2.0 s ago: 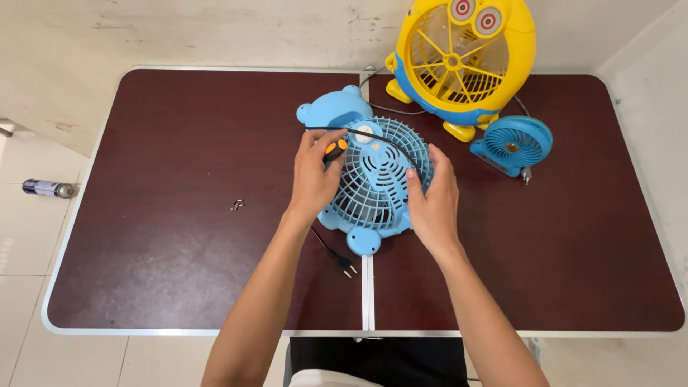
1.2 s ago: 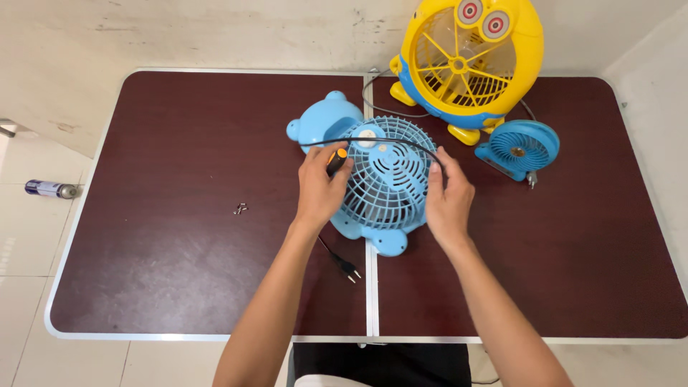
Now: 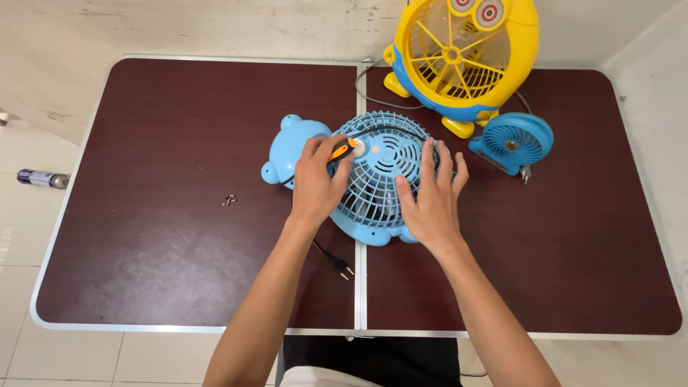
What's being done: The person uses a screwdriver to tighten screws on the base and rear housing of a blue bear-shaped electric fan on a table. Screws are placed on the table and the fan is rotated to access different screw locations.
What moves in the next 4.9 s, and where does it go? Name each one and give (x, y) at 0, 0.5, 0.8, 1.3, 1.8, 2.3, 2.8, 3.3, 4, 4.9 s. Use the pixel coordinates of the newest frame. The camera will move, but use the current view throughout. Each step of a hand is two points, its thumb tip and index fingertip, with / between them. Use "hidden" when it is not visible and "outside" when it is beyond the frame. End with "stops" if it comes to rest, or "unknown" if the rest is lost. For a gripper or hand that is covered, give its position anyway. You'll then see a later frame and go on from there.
black and orange screwdriver: (341, 151) (337, 153) (335, 155) (335, 156) (317, 157) (257, 190) (205, 204) (221, 200) (212, 195) (379, 183)
small metal screw: hidden hidden hidden hidden hidden hidden hidden hidden (231, 194) (410, 203)
left hand: (351, 155)/(344, 135) (350, 158)/(339, 142) (347, 159)/(337, 142) (348, 160)/(338, 143) (335, 163)/(324, 145) (270, 189)/(267, 187) (208, 209)/(205, 199) (218, 209)/(216, 199) (228, 191)/(236, 199) (390, 196)/(381, 178)
right hand: (398, 180)/(428, 142) (401, 171)/(420, 129) (400, 171)/(419, 131) (401, 172)/(416, 132) (392, 157)/(397, 128) (284, 182)/(273, 170) (233, 208)/(230, 202) (231, 206)/(232, 201) (233, 196)/(235, 194) (411, 204)/(411, 203)

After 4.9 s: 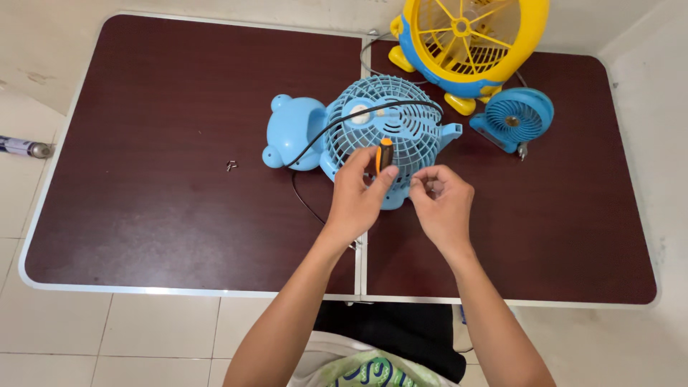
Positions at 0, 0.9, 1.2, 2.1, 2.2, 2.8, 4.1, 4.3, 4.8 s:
black and orange screwdriver: (385, 156) (399, 177) (398, 172) (387, 175) (386, 176) (403, 177) (411, 177) stops
small metal screw: (414, 178) (435, 190) (404, 192) (395, 195) hidden hidden hidden hidden hidden
left hand: (396, 169)/(388, 151) (406, 188)/(405, 158) (406, 183)/(404, 152) (395, 186)/(392, 155) (395, 187)/(391, 156) (403, 186)/(408, 165) (419, 186)/(410, 169) (423, 187)/(408, 171) (407, 186)/(422, 170)
right hand: (415, 179)/(414, 178) (436, 192)/(438, 187) (406, 195)/(409, 191) (399, 201)/(399, 197) (398, 202)/(396, 196) (405, 191)/(409, 176) (400, 191)/(406, 171) (400, 187)/(409, 175) (412, 189)/(410, 155)

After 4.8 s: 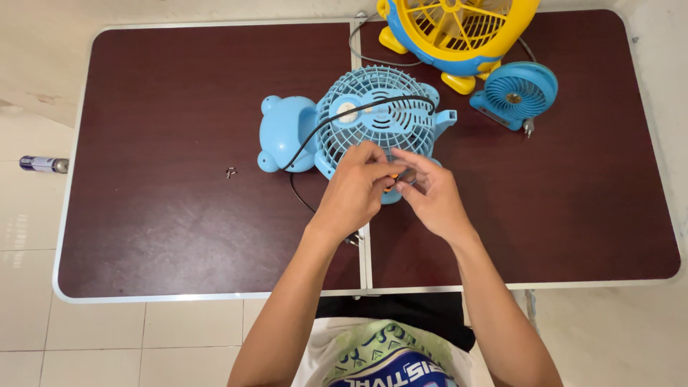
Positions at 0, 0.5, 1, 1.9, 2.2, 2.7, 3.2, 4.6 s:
left hand: (389, 185)/(402, 168) (403, 177)/(385, 165) (392, 185)/(403, 175) (394, 188)/(400, 175) (401, 187)/(399, 167) (399, 188)/(404, 177) (402, 188)/(392, 176) (391, 186)/(392, 175)
right hand: (397, 186)/(393, 151) (386, 181)/(398, 169) (396, 188)/(392, 162) (395, 191)/(391, 166) (394, 189)/(393, 173) (394, 192)/(395, 171) (390, 191)/(392, 175) (397, 191)/(391, 163)

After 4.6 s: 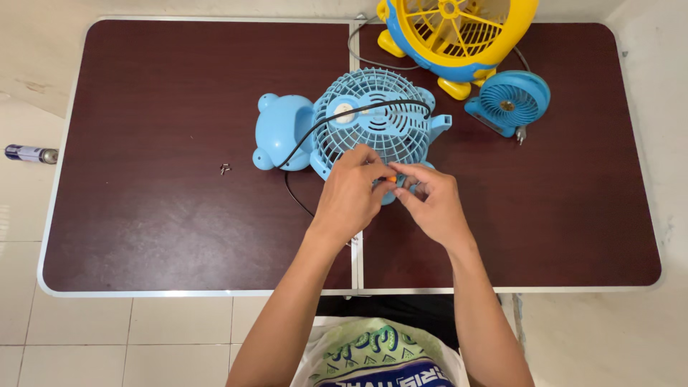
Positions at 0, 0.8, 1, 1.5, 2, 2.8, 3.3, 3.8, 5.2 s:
left hand: (389, 186)/(390, 175) (395, 182)/(394, 174) (396, 185)/(398, 176) (396, 185)/(393, 180) (401, 180)/(387, 177) (405, 185)/(393, 178) (394, 186)/(402, 174) (401, 185)/(392, 182) (403, 185)/(396, 172)
right hand: (394, 192)/(389, 163) (390, 190)/(389, 172) (391, 190)/(392, 176) (389, 191)/(393, 176) (394, 186)/(389, 173) (397, 192)/(394, 174) (392, 192)/(394, 177) stops

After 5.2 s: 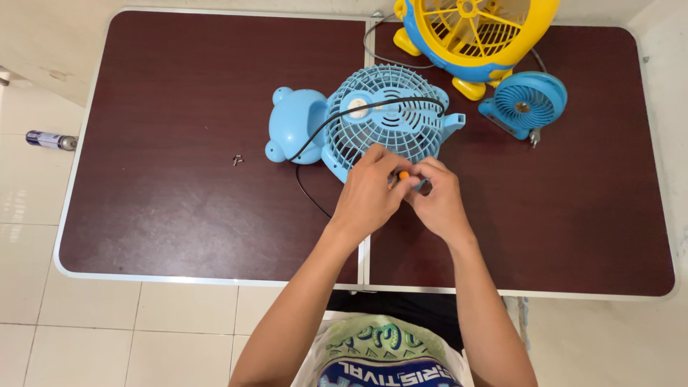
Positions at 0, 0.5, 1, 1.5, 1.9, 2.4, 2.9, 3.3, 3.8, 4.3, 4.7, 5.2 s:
left hand: (414, 182)/(407, 169) (413, 187)/(405, 177) (413, 183)/(399, 169) (409, 188)/(401, 180) (412, 189)/(398, 173) (413, 193)/(400, 187) (420, 190)/(405, 172) (411, 191)/(411, 180) (414, 185)/(399, 178) (402, 193)/(402, 181) (407, 171)/(404, 153) (402, 172)/(403, 161)

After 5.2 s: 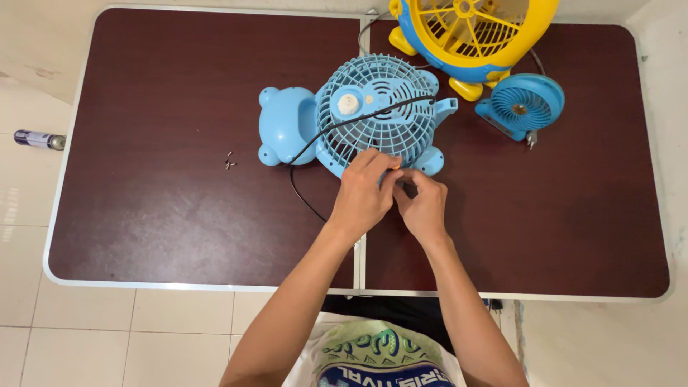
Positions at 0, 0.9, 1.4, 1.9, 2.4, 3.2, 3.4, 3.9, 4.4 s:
light blue bear-shaped fan: (359, 121) (361, 121) (360, 122) (357, 122) (353, 120) (349, 125) (347, 123) (351, 125) (388, 151)
black and orange screwdriver: (394, 167) (402, 168) (400, 165) (396, 171) (394, 168) (278, 159) (277, 155) (273, 144) (309, 162)
left hand: (397, 172)/(397, 161) (406, 174)/(407, 160) (409, 170)/(400, 158) (400, 177)/(398, 165) (398, 180)/(398, 157) (297, 163)/(287, 152) (296, 170)/(274, 148) (296, 175)/(269, 134) (321, 191)/(307, 155)
right hand: (392, 182)/(397, 172) (392, 177)/(402, 177) (393, 179)/(398, 173) (387, 180)/(397, 175) (386, 179)/(395, 172) (352, 164)/(350, 141) (345, 167)/(349, 127) (351, 172)/(359, 128) (383, 190)/(399, 158)

